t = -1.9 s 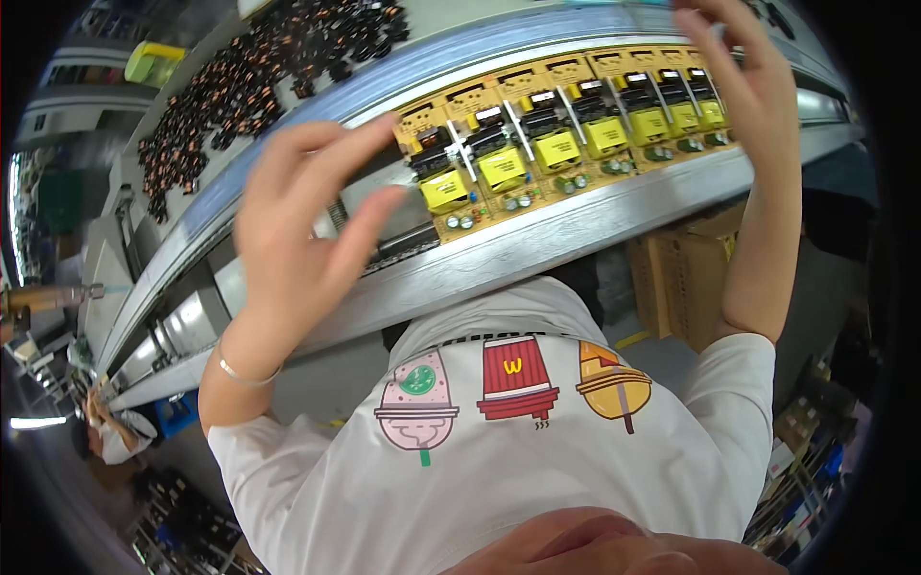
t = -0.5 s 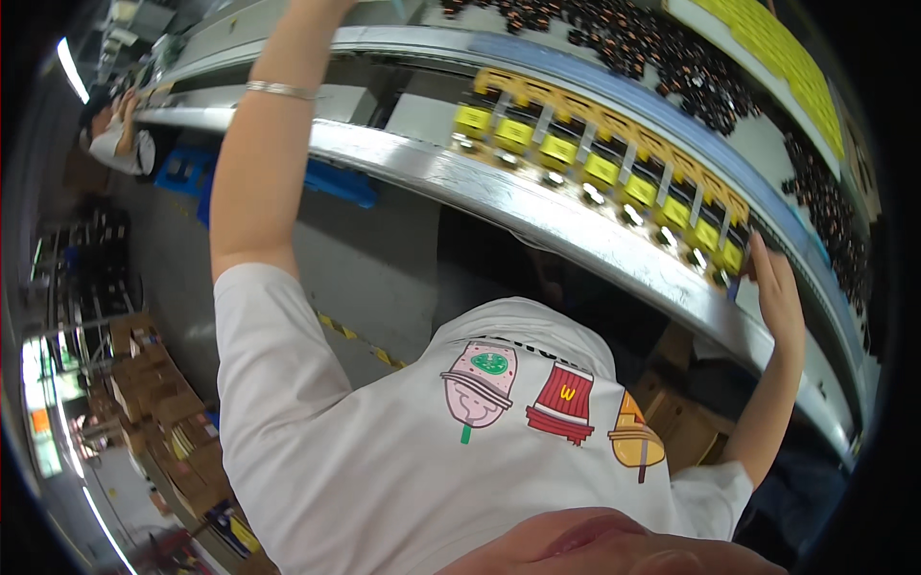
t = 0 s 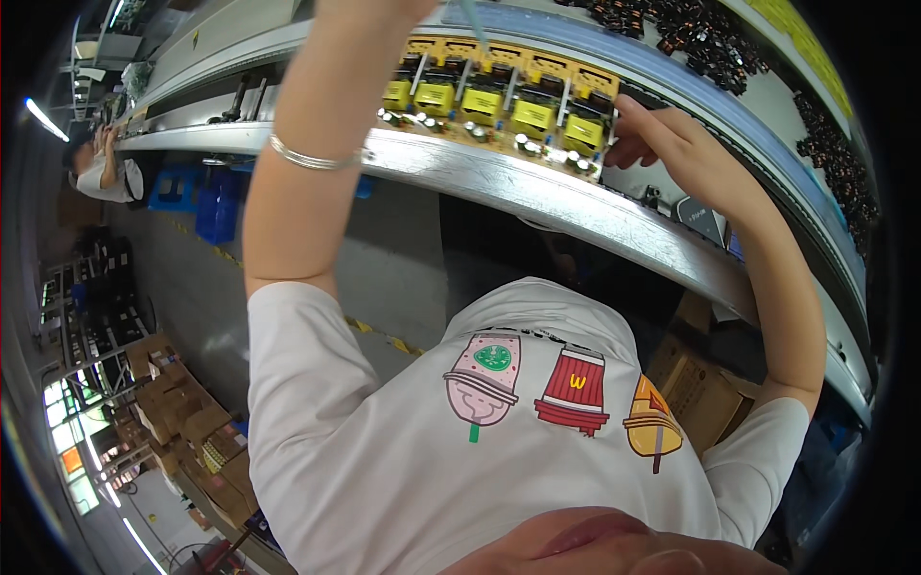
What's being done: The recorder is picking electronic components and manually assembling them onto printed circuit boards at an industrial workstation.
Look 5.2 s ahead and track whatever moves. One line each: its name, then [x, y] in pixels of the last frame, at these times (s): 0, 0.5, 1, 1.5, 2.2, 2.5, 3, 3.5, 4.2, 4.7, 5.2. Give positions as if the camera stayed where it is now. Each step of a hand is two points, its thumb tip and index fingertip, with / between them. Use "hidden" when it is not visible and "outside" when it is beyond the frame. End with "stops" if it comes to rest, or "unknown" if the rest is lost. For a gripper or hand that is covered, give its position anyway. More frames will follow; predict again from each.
circuit board panel with yellow transformers: [511, 108] [533, 98] stops
glue dispenser with blue nozzle: [469, 14] [589, 92] [588, 86] [591, 84] [551, 69] [559, 73] [565, 66] [517, 52] [495, 46] [441, 30] [446, 44]
right hand: [616, 103]/[612, 149] [601, 103]/[591, 144] [593, 100]/[600, 141] [555, 314]/[577, 309] stops

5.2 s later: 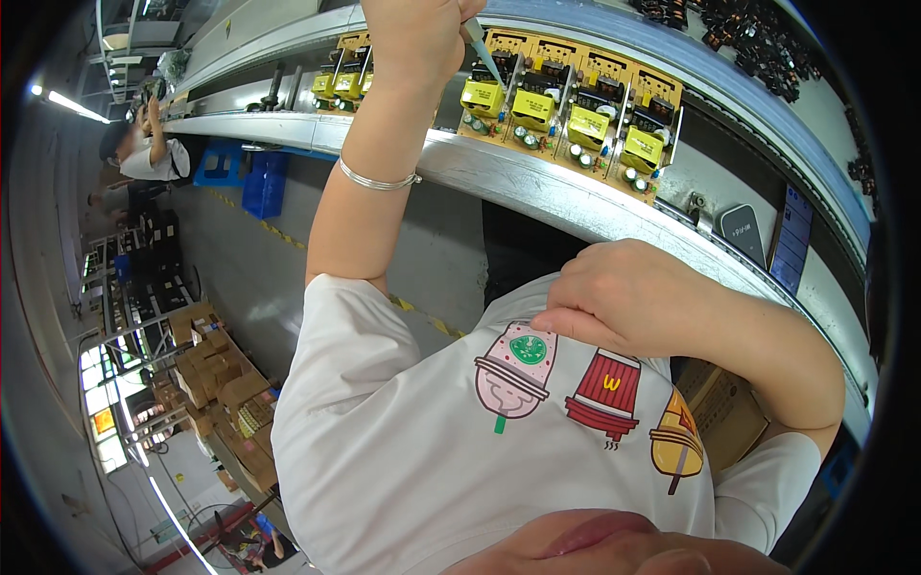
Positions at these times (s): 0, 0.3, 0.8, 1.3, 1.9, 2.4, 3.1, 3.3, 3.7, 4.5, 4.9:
glue dispenser with blue nozzle: [481, 46] [483, 45] [486, 44] [424, 43] [435, 43] [443, 43] [454, 43] [456, 43] [410, 26] [437, 46] [444, 42]

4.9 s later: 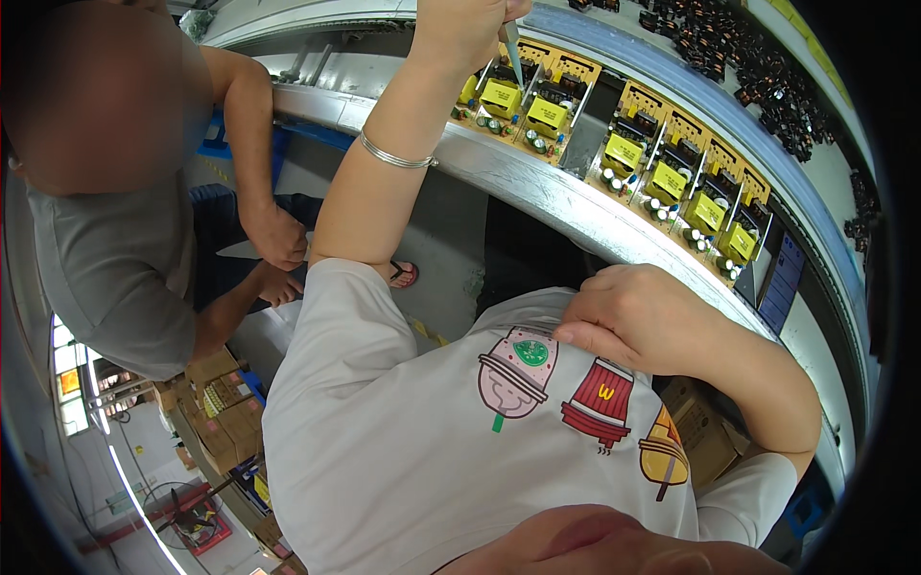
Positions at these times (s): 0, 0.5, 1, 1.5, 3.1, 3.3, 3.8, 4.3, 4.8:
glue dispenser with blue nozzle: [512, 49] [517, 50] [538, 60] [487, 35] [537, 49] [536, 47] [483, 42] [486, 42] [477, 42]

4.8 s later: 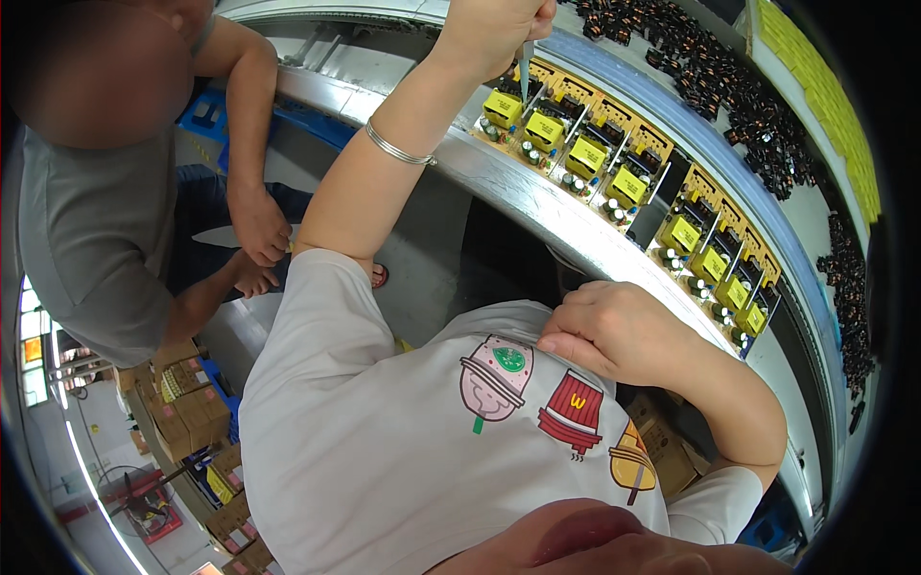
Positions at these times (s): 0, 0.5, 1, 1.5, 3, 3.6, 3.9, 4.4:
circuit board panel with yellow transformers: [571, 138] [571, 138] [571, 138] [571, 138] [575, 125] [622, 152] [657, 179] [741, 281]
circuit board panel with yellow transformers: [727, 270] [727, 270] [727, 270] [727, 270] [714, 253] [714, 251] [721, 260] [769, 330]
glue dispenser with blue nozzle: [525, 66] [513, 60] [506, 62] [501, 59] outside outside outside hidden
left hand: outside outside outside outside [401, 96]/[353, 45] [385, 127]/[357, 65] [396, 121]/[381, 64] [416, 115]/[409, 50]
right hand: [541, 352]/[565, 342] [527, 345]/[556, 336] [512, 338]/[543, 328] unknown

